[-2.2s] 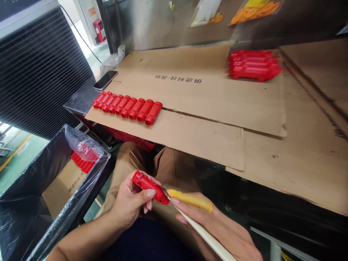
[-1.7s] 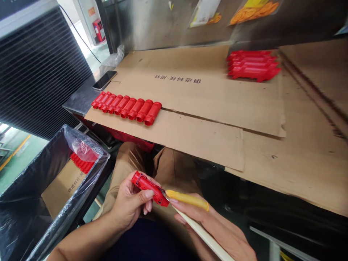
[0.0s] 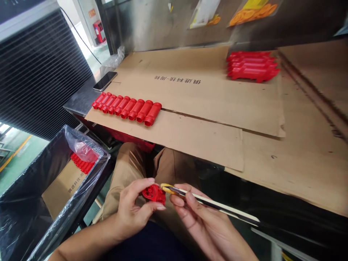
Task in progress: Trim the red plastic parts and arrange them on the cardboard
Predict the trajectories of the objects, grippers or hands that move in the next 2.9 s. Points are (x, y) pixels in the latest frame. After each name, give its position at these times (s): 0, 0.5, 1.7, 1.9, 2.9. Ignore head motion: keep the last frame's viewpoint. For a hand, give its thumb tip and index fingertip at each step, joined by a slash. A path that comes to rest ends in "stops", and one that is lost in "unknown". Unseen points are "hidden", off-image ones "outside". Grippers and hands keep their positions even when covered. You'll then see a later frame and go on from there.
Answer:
red plastic tube part: (154, 194) (151, 188) (163, 201) stops
cream utility knife: (215, 206) hidden (201, 229) stops
left hand: (162, 204)/(154, 181) (149, 189)/(144, 169) (163, 207)/(155, 183) stops

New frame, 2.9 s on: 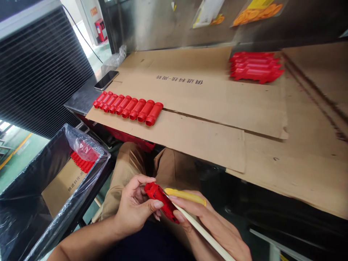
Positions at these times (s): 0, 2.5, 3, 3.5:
red plastic tube part: (162, 202) hidden hidden (169, 113)
red plastic tube part: (256, 75) (256, 75) (222, 128) (183, 190)
cream utility knife: (202, 231) hidden hidden (289, 229)
left hand: (163, 205)/(154, 183) (178, 111)/(171, 106) (280, 61)/(273, 67) (190, 197)/(169, 184)

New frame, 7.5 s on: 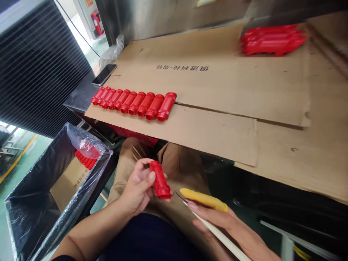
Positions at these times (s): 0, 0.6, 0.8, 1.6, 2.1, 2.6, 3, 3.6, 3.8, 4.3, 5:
red plastic tube part: (160, 180) (158, 184) (158, 184) (158, 185) (161, 186) (160, 183) (163, 189) (164, 190) (164, 190) (164, 190) (166, 202)
cream utility knife: (219, 234) (210, 236) (212, 237) (216, 238) (250, 234) (224, 233) (205, 232) (204, 231) (206, 232) (204, 231) (229, 193)
left hand: (156, 172)/(154, 165) (160, 187)/(150, 177) (159, 187)/(149, 177) (160, 186)/(148, 176) (164, 189)/(153, 174) (159, 185)/(149, 174) (168, 196)/(158, 186) (169, 198)/(159, 187) (169, 198)/(158, 187) (170, 198)/(160, 188) (161, 190)/(173, 178)
right hand: (196, 216)/(188, 206) (185, 215)/(178, 202) (187, 215)/(179, 205) (189, 214)/(180, 206) (191, 198)/(187, 200) unknown

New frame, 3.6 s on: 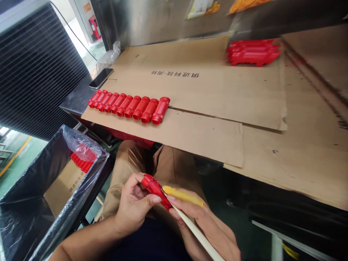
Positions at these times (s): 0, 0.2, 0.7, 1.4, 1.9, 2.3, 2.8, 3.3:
red plastic tube part: (158, 192) (158, 192) (159, 192) (161, 204) (149, 186) (149, 187) (149, 187) (151, 191)
cream utility knife: (196, 231) (197, 232) (196, 231) (218, 194) (210, 237) (206, 235) (205, 232) (208, 232)
left hand: (163, 199)/(153, 188) (163, 200)/(153, 189) (165, 199)/(154, 190) (155, 191)/(167, 180) (158, 192)/(150, 180) (158, 193)/(151, 182) (158, 194)/(150, 183) (163, 202)/(150, 184)
right hand: (174, 208)/(166, 200) (176, 209)/(167, 202) (174, 205)/(165, 198) (175, 189)/(174, 197) (186, 217)/(175, 202) (182, 214)/(172, 201) (180, 211)/(169, 201) (184, 214)/(174, 201)

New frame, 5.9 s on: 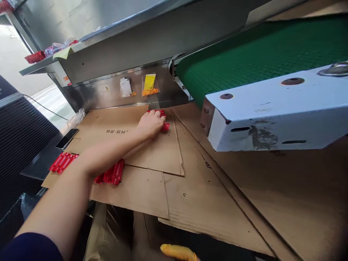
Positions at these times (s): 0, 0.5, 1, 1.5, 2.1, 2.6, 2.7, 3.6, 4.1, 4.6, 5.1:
red plastic tube part: (163, 126) outside outside (111, 260) (93, 259) outside outside outside outside outside outside
left hand: (158, 126)/(161, 124) outside/(123, 254) (101, 250)/outside outside/(109, 254) (105, 243)/(107, 226) (101, 251)/(105, 234) (102, 251)/(105, 236) (103, 252)/(108, 237) (106, 247)/(110, 237) (102, 251)/(100, 236) outside/(103, 260)

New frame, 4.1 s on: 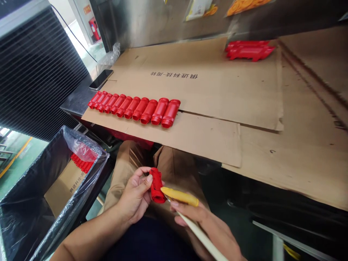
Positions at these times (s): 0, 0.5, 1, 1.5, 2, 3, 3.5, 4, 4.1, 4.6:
red plastic tube part: (157, 186) (154, 179) (159, 189) (160, 190) (160, 191) (161, 191) (161, 203) (152, 181) (152, 182) (153, 185)
cream utility knife: (211, 239) (217, 241) (198, 229) (195, 228) (198, 229) (252, 219) (213, 193) (209, 230) (204, 231) (204, 236)
left hand: (155, 175)/(151, 171) (153, 176)/(144, 167) (161, 191)/(151, 183) (163, 195)/(153, 183) (162, 195)/(153, 184) (157, 190)/(150, 180) (162, 193)/(169, 182) (151, 180)/(140, 172) (150, 182)/(141, 174) (151, 185)/(142, 176)

